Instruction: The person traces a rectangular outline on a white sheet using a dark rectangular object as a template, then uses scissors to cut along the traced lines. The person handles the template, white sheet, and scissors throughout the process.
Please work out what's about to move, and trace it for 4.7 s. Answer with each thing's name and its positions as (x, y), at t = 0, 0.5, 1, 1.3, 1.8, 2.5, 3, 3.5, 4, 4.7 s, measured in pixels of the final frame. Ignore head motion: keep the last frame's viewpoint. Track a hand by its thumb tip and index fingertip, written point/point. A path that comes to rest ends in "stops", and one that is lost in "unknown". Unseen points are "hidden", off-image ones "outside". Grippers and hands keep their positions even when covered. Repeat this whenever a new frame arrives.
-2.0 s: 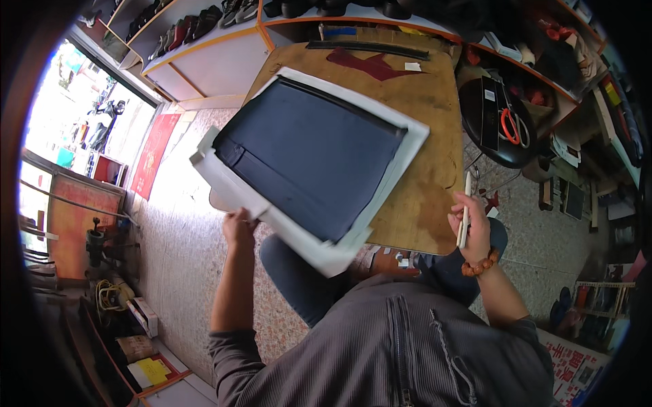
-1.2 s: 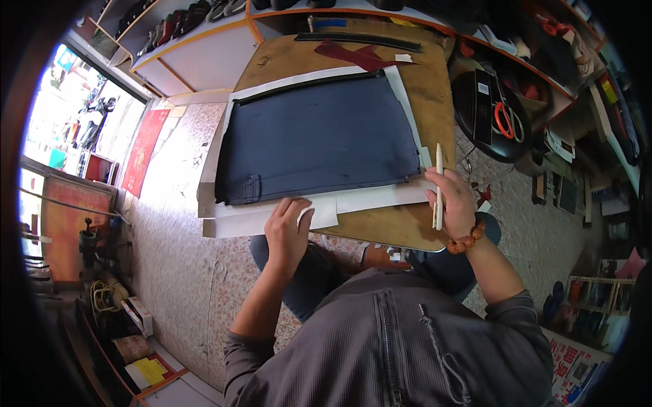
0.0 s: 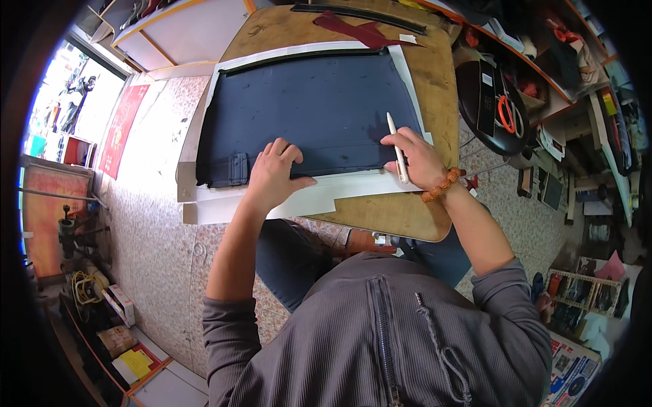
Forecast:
dark blue leather panel: (308, 114) (307, 113) (311, 113) (312, 96) (307, 96) (309, 96) (309, 96) (308, 95) (305, 96) (294, 103)
white pen: (397, 148) (399, 148) (413, 148) (427, 118) (424, 113) (424, 114) (423, 115) (422, 115) (425, 116) (431, 130)
left hand: (307, 175)/(296, 160) (307, 171)/(301, 141) (299, 168)/(302, 146) (293, 136)/(290, 123) (298, 127)/(290, 111) (297, 126)/(285, 111) (297, 126)/(285, 108) (297, 126)/(284, 108) (300, 126)/(288, 108) (308, 164)/(293, 135)
right hand: (388, 168)/(386, 144) (389, 164)/(386, 140) (407, 167)/(403, 145) (410, 129)/(413, 113) (405, 114)/(410, 102) (405, 117)/(409, 104) (404, 116)/(408, 104) (405, 118)/(408, 104) (408, 118)/(410, 104) (414, 135)/(414, 116)

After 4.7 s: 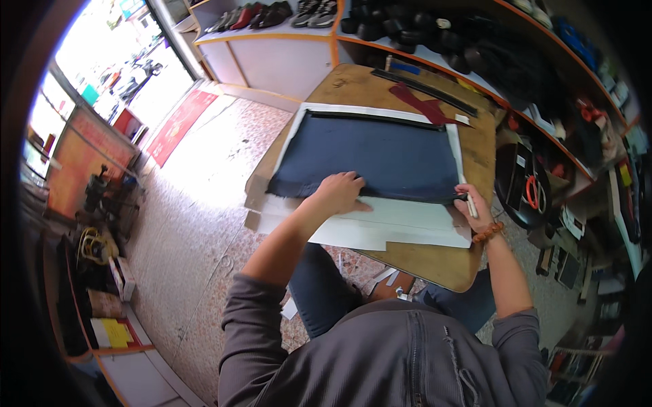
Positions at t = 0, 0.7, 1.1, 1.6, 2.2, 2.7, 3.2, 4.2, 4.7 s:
dark blue leather panel: (369, 157) (400, 170) (400, 170) (389, 168) (433, 185) (517, 171) (552, 207) (519, 190) (526, 186)
white paper sheet: (372, 212) (372, 212) (372, 212) (372, 212) (372, 212) (372, 212) (372, 212) (405, 172) (380, 175)
white pen: (470, 200) (407, 286) (432, 260) (457, 178) (523, 231) (560, 270) (580, 296) (555, 277) (543, 269)
left hand: (367, 210)/(358, 183) (410, 281)/(412, 268) (382, 267)/(382, 260) (318, 211)/(329, 210) (374, 220)/(372, 204) (492, 203)/(494, 194) (529, 215)/(530, 206) (436, 228)/(441, 211) (401, 255)/(404, 232)
right hand: (455, 202)/(458, 187) (386, 322)/(386, 282) (413, 277)/(413, 244) (445, 182)/(450, 168) (505, 232)/(512, 223) (568, 258)/(555, 249) (574, 280)/(579, 271) (539, 259)/(541, 260) (541, 258)/(552, 254)

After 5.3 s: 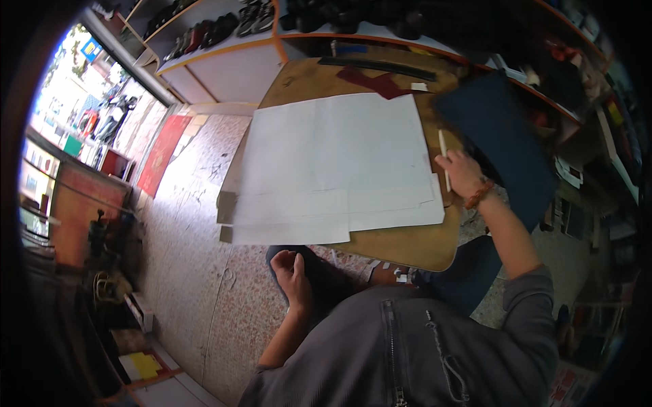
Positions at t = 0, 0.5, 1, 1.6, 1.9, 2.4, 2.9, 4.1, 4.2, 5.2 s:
dark blue leather panel: (504, 142) (504, 142) (507, 144) (520, 143) (531, 127) (519, 124) (512, 128) (509, 146) stops
white paper sheet: (334, 168) (340, 169) (340, 164) (346, 157) (346, 157) (346, 157) (346, 157) (340, 168) (341, 167) (352, 186)
red-handled scissors: (515, 145) (515, 145) (515, 145) (515, 145) (515, 145) (507, 149) (520, 174) (474, 233) (472, 235) (469, 277)
left hand: (297, 254)/(288, 251) (272, 233)/(277, 231) (269, 221)/(281, 221) (440, 236)/(436, 230) (509, 188)/(517, 175) (513, 174)/(515, 165) (504, 206)/(518, 199) (396, 217)/(404, 217) (398, 213)/(405, 214) (433, 246)/(442, 251)
right hand: (449, 168)/(440, 160) (462, 182)/(460, 165) (478, 192)/(487, 188) (535, 177)/(528, 173) (551, 145)/(541, 141) (544, 148)/(534, 146) (539, 161)/(531, 158) (465, 232)/(458, 223) (463, 235)/(456, 226) (469, 271)/(459, 277)

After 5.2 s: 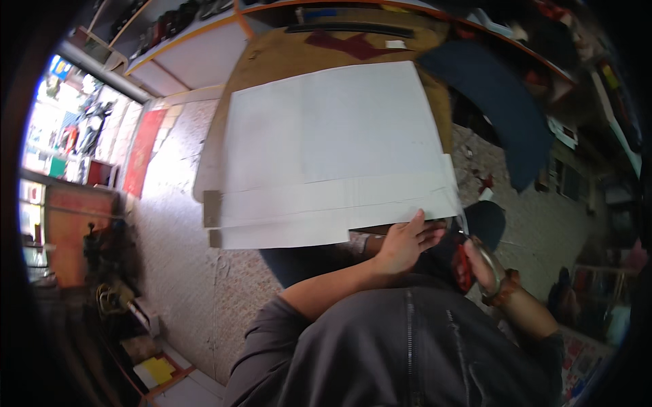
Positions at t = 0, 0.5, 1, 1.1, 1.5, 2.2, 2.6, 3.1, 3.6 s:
white paper sheet: (328, 155) (350, 152) (353, 153) (358, 155) (357, 158) (359, 159) (360, 160) (354, 157) (369, 141)
red-handled scissors: (469, 247) (472, 239) (467, 239) (468, 235) (466, 234) (469, 235) (467, 234) (469, 234) (500, 255)
left hand: (425, 214)/(436, 218) (422, 224)/(436, 204) (420, 225)/(434, 207) (422, 230)/(437, 212) (422, 240)/(439, 217) (422, 237)/(439, 218) (423, 236)/(439, 217) (408, 223)/(436, 196) (455, 185)/(470, 152)
right hand: (467, 239)/(457, 246) (463, 237)/(456, 257) (454, 241)/(448, 252) (453, 238)/(448, 247) (452, 238)/(446, 244) (457, 240)/(449, 247) (452, 240)/(450, 252) (449, 241)/(445, 243) (481, 256)/(476, 247)

